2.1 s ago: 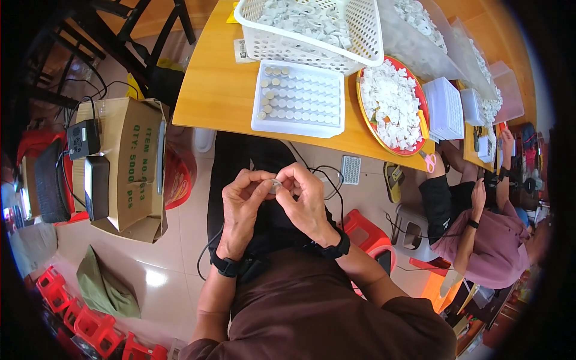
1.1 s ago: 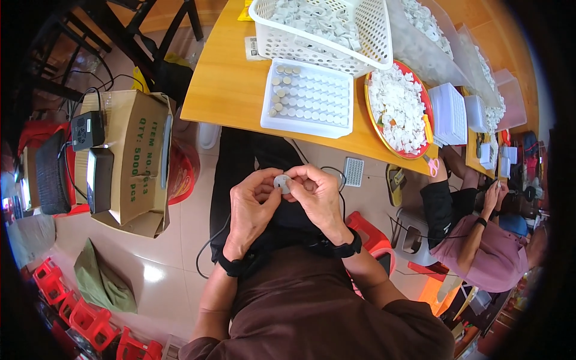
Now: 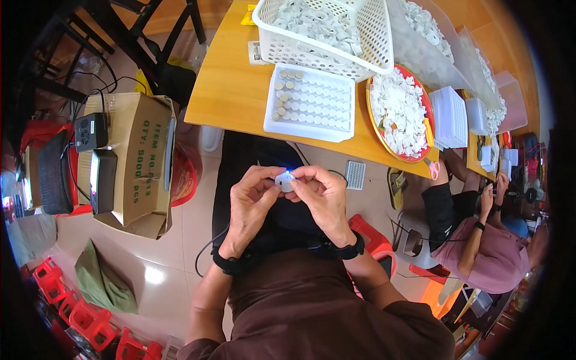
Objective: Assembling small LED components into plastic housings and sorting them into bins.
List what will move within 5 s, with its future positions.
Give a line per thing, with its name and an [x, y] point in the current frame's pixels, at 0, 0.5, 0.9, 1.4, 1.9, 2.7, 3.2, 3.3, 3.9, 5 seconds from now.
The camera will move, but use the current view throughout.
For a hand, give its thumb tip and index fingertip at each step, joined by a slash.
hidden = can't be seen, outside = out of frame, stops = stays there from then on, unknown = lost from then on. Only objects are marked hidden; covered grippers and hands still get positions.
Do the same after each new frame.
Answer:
round white LED housing: [285, 182] [277, 187] [379, 151] hidden hidden hidden hidden hidden hidden hidden
round white LED housing: hidden hidden hidden hidden hidden [353, 26] [284, 171] [281, 174] [285, 182] [276, 185]
left hand: [279, 188]/[283, 171] [273, 188]/[276, 180] [286, 194]/[291, 179] [288, 200]/[292, 188] [287, 205]/[291, 194] [279, 199]/[286, 190] [272, 177]/[283, 159] [270, 179]/[281, 163] [267, 182]/[280, 166] [259, 185]/[273, 169]
right hand: [293, 182]/[290, 174] [284, 188]/[283, 183] [393, 147]/[389, 142] [443, 98]/[441, 92] [342, 42]/[342, 35] [358, 26]/[352, 19] [295, 185]/[285, 177] [289, 190]/[282, 182] [285, 199]/[289, 170] [291, 166]/[296, 143]

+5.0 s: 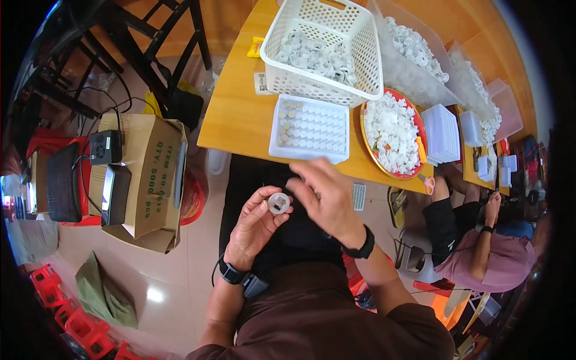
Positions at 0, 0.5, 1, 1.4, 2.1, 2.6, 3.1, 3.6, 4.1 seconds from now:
silver button battery: hidden hidden [310, 124] [309, 128] [278, 206] hidden hidden hidden hidden
left hand: [263, 203]/[276, 189] [261, 204]/[276, 191] [260, 204]/[273, 190] [263, 203]/[276, 190] [267, 200]/[277, 193] [269, 201]/[279, 198] stops
right hand: [291, 185]/[296, 165] [307, 127]/[296, 107] [320, 128]/[315, 117] [311, 129]/[309, 122] [290, 206]/[281, 196] [289, 216]/[281, 210] [291, 215]/[281, 211] [297, 210]/[288, 205] [313, 120]/[311, 116]

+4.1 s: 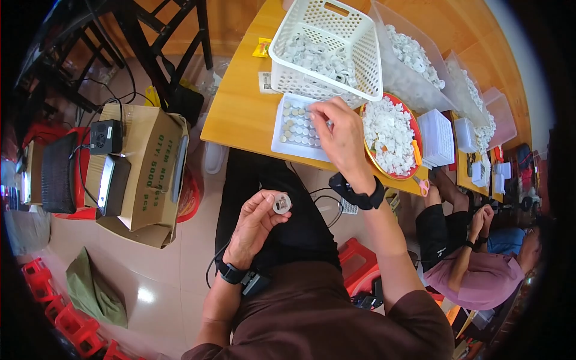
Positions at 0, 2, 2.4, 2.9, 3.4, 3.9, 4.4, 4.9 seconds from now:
silver button battery: [309, 109] hidden hidden [282, 203] hidden hidden hidden [279, 205]
right hand: [315, 118]/[313, 113] [286, 207]/[284, 204] [285, 204]/[282, 200] [289, 204]/[292, 200] [287, 203]/[286, 200] [286, 205]/[283, 201] [285, 202]/[285, 198] [282, 202]/[283, 197]

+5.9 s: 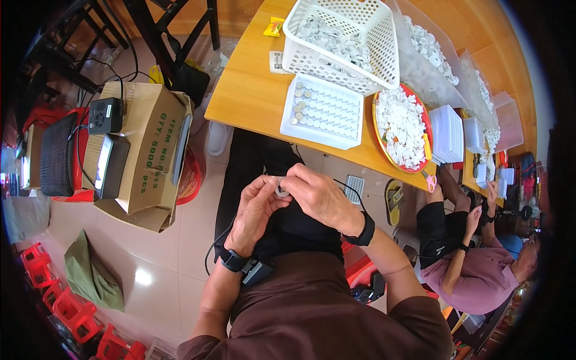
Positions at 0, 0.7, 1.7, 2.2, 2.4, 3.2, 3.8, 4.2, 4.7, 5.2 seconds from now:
round white LED housing: [282, 189] [282, 189] [291, 192] [291, 190] [280, 194] [292, 191] [290, 196] [290, 195] [289, 196] [293, 194]
small white plastic cover: hidden hidden hidden hidden hidden hidden hidden [396, 133] [387, 143] [298, 196]
left hand: [270, 179]/[280, 182] [267, 178]/[280, 183] [292, 195]/[293, 182] [290, 193]/[290, 186] [280, 195]/[279, 190] [286, 201]/[287, 177] [282, 202]/[290, 182] [282, 199]/[290, 182] [280, 199]/[288, 182] [280, 192]/[293, 181]
right hand: [291, 190]/[288, 185] [291, 189]/[285, 182] [301, 198]/[297, 184] [298, 195]/[295, 186] [289, 199]/[285, 190] [317, 188]/[314, 183] [381, 131]/[379, 121] [399, 135]/[392, 131] [393, 144]/[388, 139] [304, 197]/[303, 188]

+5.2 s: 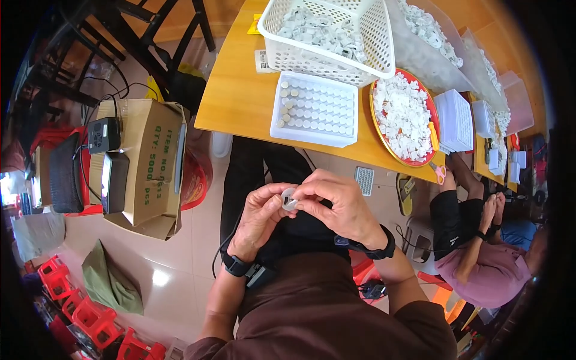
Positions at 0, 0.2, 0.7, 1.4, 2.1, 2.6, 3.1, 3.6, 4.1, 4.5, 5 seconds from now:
left hand: [275, 198]/[290, 185] [276, 200]/[292, 189] [283, 200]/[295, 189] [287, 192]/[294, 185] [289, 192]/[293, 185] [289, 194]/[291, 189] [287, 192]/[291, 184] [287, 196]/[288, 181] [293, 200]/[295, 182] [292, 200]/[293, 186] [282, 196]/[287, 177]
right hand: [300, 202]/[297, 194] [300, 200]/[301, 193] [300, 204]/[299, 197] [296, 198]/[297, 185] [296, 195]/[298, 190] [294, 195]/[297, 191] [295, 192]/[296, 187] [296, 194]/[296, 183] [301, 191]/[299, 186] [300, 188]/[297, 185] [296, 187]/[293, 181]

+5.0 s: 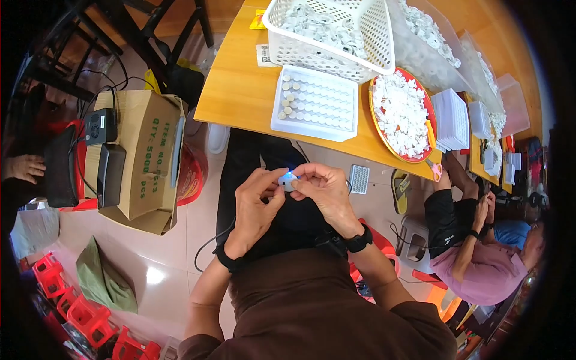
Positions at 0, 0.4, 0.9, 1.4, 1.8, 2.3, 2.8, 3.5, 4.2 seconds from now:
round white LED housing: [288, 181] [289, 182] [280, 189] [277, 200] [280, 209] [286, 208] [283, 205] [277, 193] [272, 181]
left hand: [281, 189]/[286, 170] [278, 188]/[285, 171] [279, 187]/[282, 179] [273, 199]/[277, 192] [278, 209]/[279, 203] [277, 207]/[280, 200] [275, 207]/[275, 196] [275, 198]/[273, 180] [271, 189]/[273, 171]
right hand: [294, 180]/[292, 174] [292, 181]/[291, 174] [286, 186]/[284, 180] [282, 201]/[280, 197] [287, 211]/[284, 204] [293, 214]/[293, 208] [291, 211]/[293, 206] [282, 195]/[283, 192] [277, 185]/[278, 177]

